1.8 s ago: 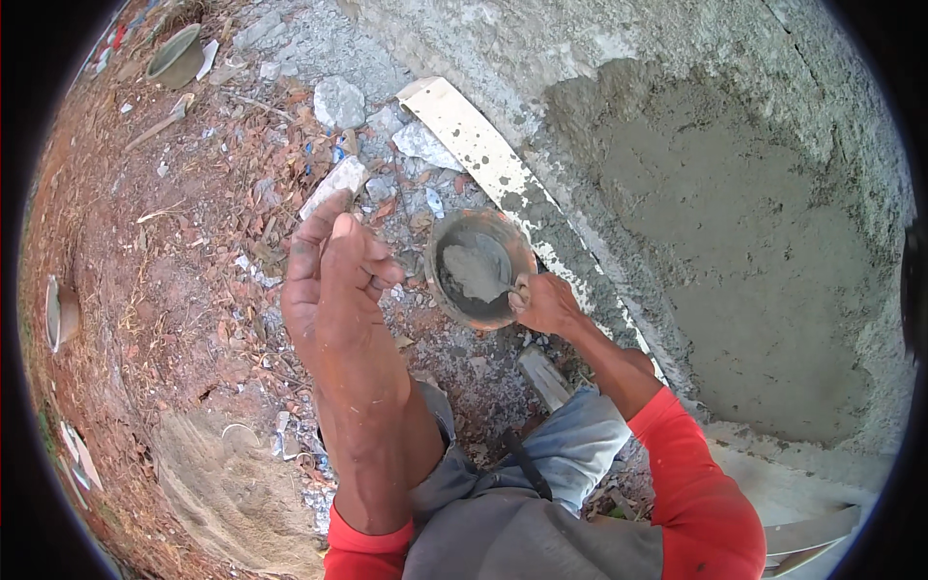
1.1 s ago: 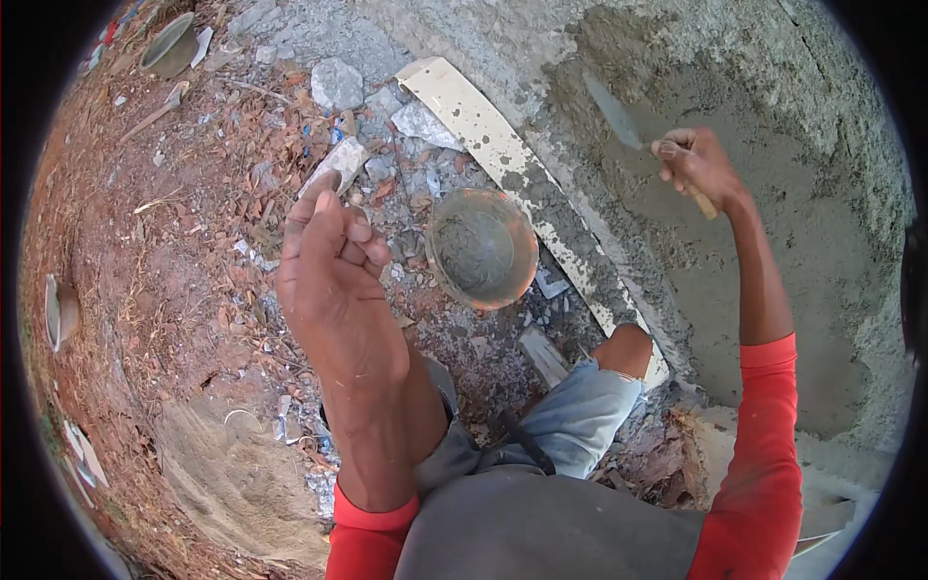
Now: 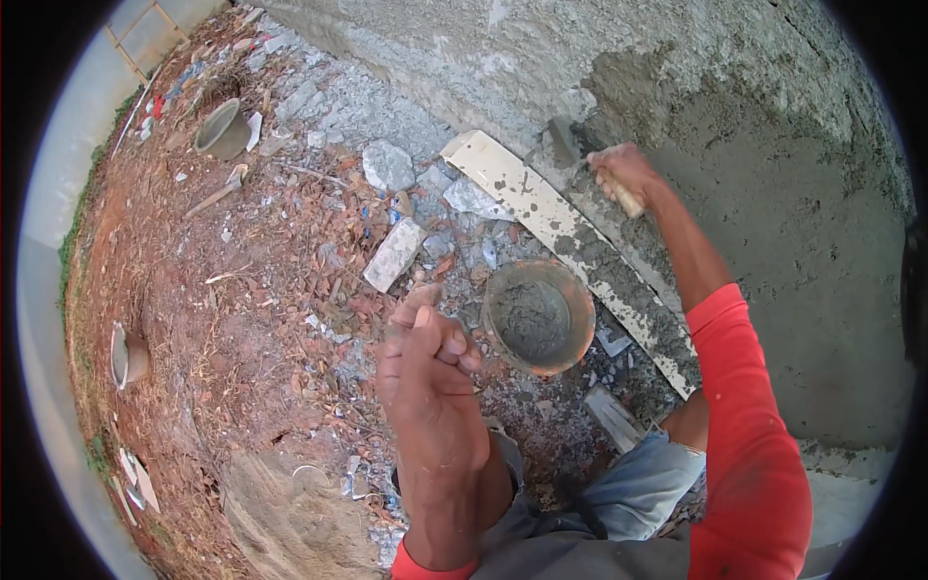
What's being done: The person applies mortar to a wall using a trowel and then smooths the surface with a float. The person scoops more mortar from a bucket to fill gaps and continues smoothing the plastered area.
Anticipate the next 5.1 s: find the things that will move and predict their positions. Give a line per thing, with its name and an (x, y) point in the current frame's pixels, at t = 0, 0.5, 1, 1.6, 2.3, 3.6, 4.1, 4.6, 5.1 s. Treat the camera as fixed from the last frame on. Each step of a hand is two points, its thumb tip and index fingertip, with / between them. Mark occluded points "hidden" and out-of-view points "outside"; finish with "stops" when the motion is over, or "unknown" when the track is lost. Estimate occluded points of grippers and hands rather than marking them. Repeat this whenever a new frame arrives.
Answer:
pointed trowel with wooden handle: (571, 148) (545, 301) (496, 254) (568, 258) (484, 236) (528, 279) (739, 94) (526, 326) (539, 295)
left hand: (414, 313)/(427, 287) (415, 312)/(433, 285) (396, 344)/(465, 310) (345, 325)/(423, 290) (505, 469)/(617, 422) (337, 337)/(378, 338) (303, 370)/(347, 372) (316, 392)/(373, 409) (297, 378)/(339, 394)
right hand: (584, 159)/(592, 171) (562, 331)/(566, 324) (556, 276)/(564, 272) (610, 267)/(615, 261) (560, 256)/(569, 252) (583, 306)/(592, 292) (754, 132)/(755, 156) (543, 343)/(546, 334) (619, 319)/(629, 311)

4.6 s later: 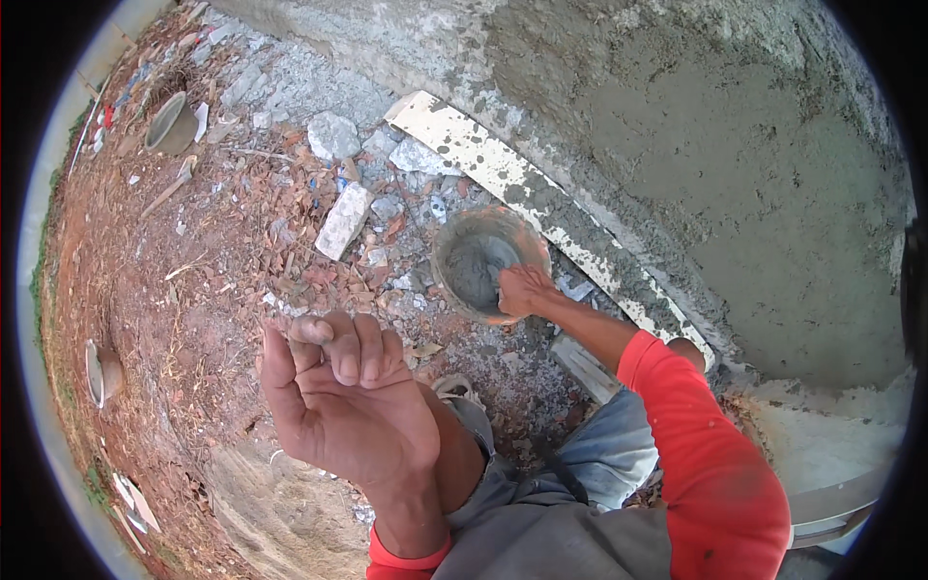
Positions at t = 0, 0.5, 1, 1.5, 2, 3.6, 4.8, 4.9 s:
pointed trowel with wooden handle: (496, 275) (499, 227) (680, 129) (492, 279) (420, 202) (596, 216) (647, 324) (643, 325)
left hand: (264, 333)/(320, 342) (249, 325)/(290, 337) (267, 302)/(306, 297) (267, 357)/(315, 357) (263, 347)/(305, 339) (498, 252)/(492, 260) (363, 321)/(364, 331) (371, 325)/(372, 336)
right hand: (514, 292)/(517, 283) (586, 248)/(597, 241) (727, 159)/(729, 172) (521, 292)/(526, 283) (475, 215)/(485, 212) (612, 270)/(615, 260) (654, 380)/(657, 362) (651, 382)/(654, 362)

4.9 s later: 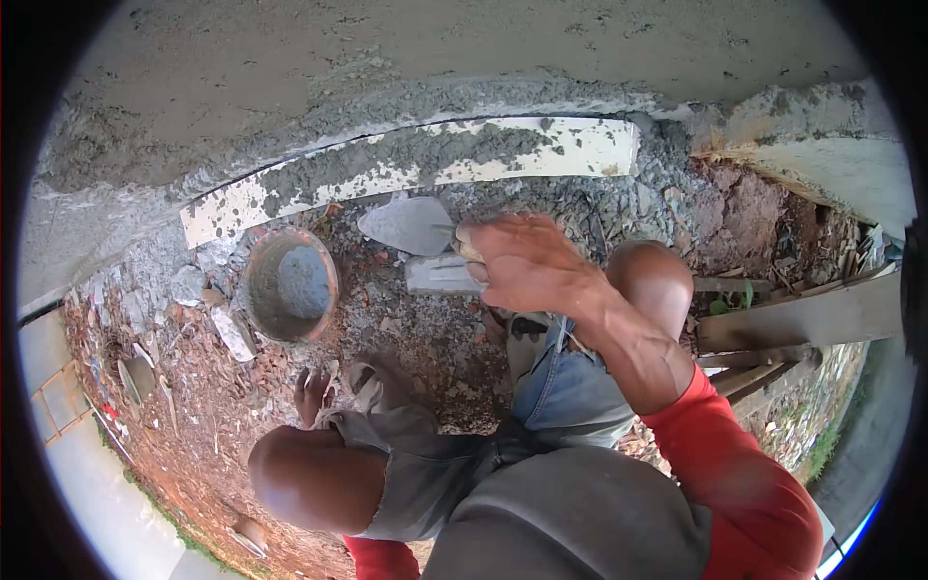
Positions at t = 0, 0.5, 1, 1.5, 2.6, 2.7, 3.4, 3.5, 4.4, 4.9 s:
pointed trowel with wooden handle: (413, 226) (451, 230) (286, 229) (285, 246) (182, 302) (173, 318) (288, 247) (331, 240) (71, 204) (349, 278)
orange mortar bucket: (290, 286) (290, 286) (290, 286) (283, 284) (289, 293) (289, 293) (282, 294) (278, 305) stops
left hand: (297, 381)/(310, 381) (288, 324)/(303, 326) (242, 325)/(256, 309) (265, 290)/(269, 288) (294, 319)/(286, 308) (295, 319)/(287, 308) (284, 313)/(280, 307) (277, 312)/(272, 306) (289, 333)/(289, 326) (286, 315)/(274, 309)
right hand: (489, 275)/(481, 243) (491, 276)/(493, 247) (293, 234)/(289, 223) (293, 255)/(292, 250) (178, 319)/(180, 295) (164, 335)/(170, 313) (296, 229)/(286, 223) (343, 249)/(334, 238) (76, 186)/(90, 175) (357, 286)/(354, 274)

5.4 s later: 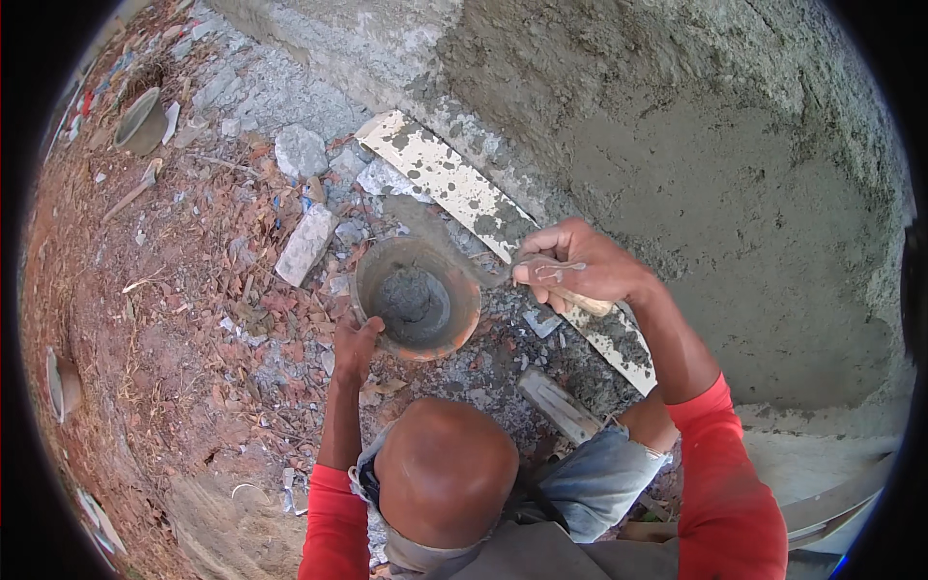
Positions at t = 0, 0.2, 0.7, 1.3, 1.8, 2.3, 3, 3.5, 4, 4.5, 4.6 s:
pointed trowel with wooden handle: (457, 249) (580, 129) (568, 188) (659, 88) (586, 62) (506, 96) (462, 259) (422, 312) stops
long rectangular plastering float: (560, 406) (560, 406) (560, 406) (560, 406) (560, 406) (560, 406) (560, 406) (565, 410) (669, 274) (738, 118) (712, 114)
left hand: (381, 316)/(375, 304) (387, 317)/(379, 301) (383, 311)/(378, 298) (377, 318)/(371, 306) (383, 316)/(379, 300) (385, 320)/(384, 307) (383, 311)/(382, 305) (370, 310)/(370, 309) (351, 257)/(362, 270) (572, 325)/(557, 292) (573, 302)/(560, 287)
right hand: (520, 268)/(528, 275) (609, 143)/(617, 162) (579, 222)/(588, 217) (666, 138)/(673, 142) (604, 102)/(618, 103) (527, 136)/(537, 126) (504, 273)/(511, 275) (568, 426)/(582, 412) (660, 299)/(657, 303) (713, 136)/(710, 139) (681, 137)/(688, 133)

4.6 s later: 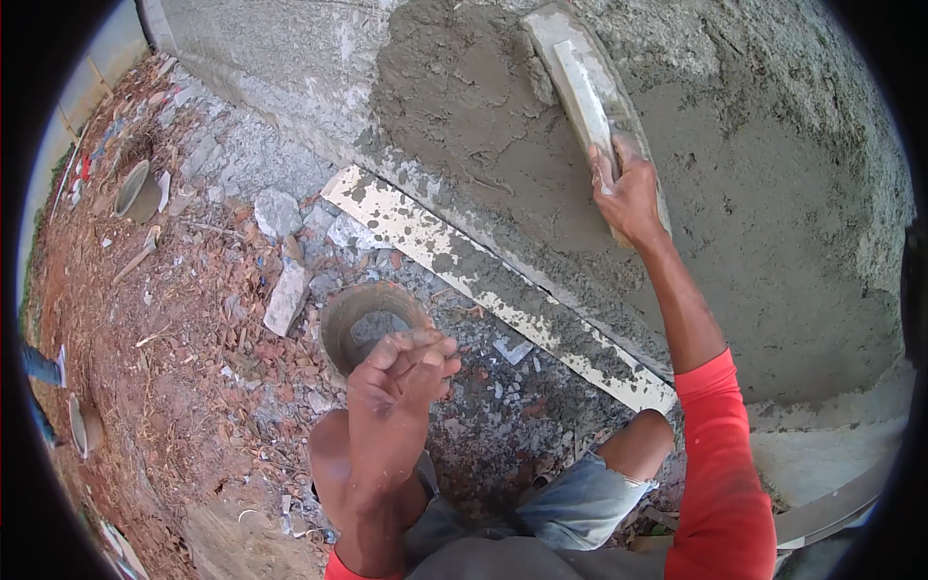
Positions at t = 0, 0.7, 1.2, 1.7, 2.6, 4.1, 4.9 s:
long rectangular plastering float: (594, 119) (561, 116) (474, 84) (448, 128) (439, 152) (460, 173) (534, 229)
left hand: (438, 344)/(438, 330) (373, 325)/(380, 316) (379, 314)/(388, 303) (383, 315)/(395, 304) (358, 326)/(373, 307) (383, 316)/(394, 300) (315, 349)/(329, 324)
right hand: (594, 148)/(606, 141) (574, 143)/(585, 145) (496, 101)/(511, 101) (460, 135)/(472, 129) (441, 164)/(455, 156) (470, 185)/(482, 174) (537, 248)/(548, 237)

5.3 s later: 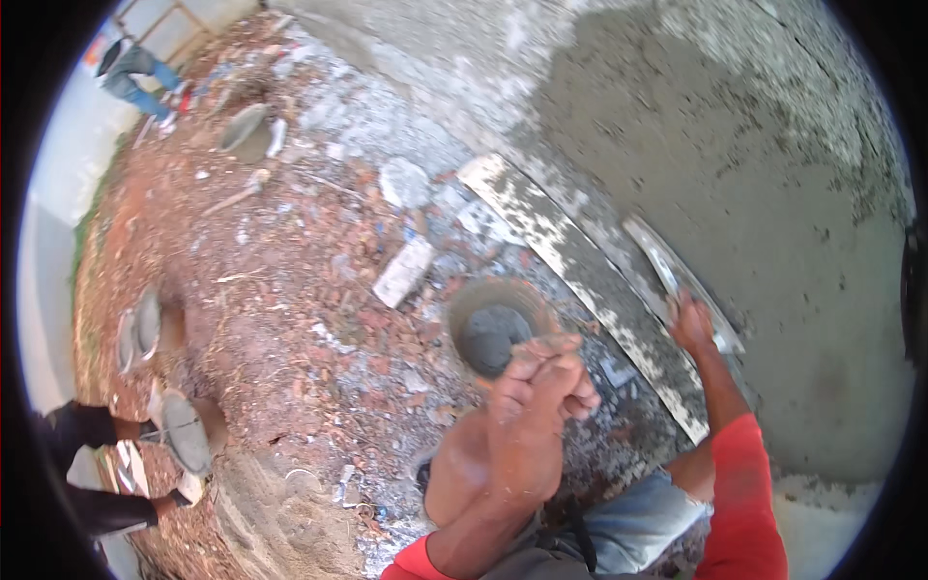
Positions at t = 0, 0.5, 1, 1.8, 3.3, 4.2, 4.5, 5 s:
pointed trowel with wooden handle: (508, 334) (508, 334) (508, 334) (507, 313) (569, 345) (520, 297) (584, 201) (528, 339)
orange mortar bucket: (500, 328) (500, 328) (500, 328) (500, 328) (533, 360) (469, 359) (473, 360) (501, 360)
long rectangular plastering float: (682, 281) (664, 341) (589, 433) stops
left hand: (565, 355)/(574, 335) (579, 348)/(590, 340) (422, 381)/(482, 388) (412, 385)/(416, 385) (522, 368)/(523, 321) (443, 388)/(434, 359) (448, 391)/(434, 362) (490, 371)/(471, 329)
right hand: (673, 304)/(681, 293) (656, 356)/(663, 350) (599, 431)/(610, 432) (568, 362)/(563, 323) (578, 382)/(592, 368) (582, 323)/(599, 313) (635, 200)/(641, 209) (566, 355)/(565, 345)

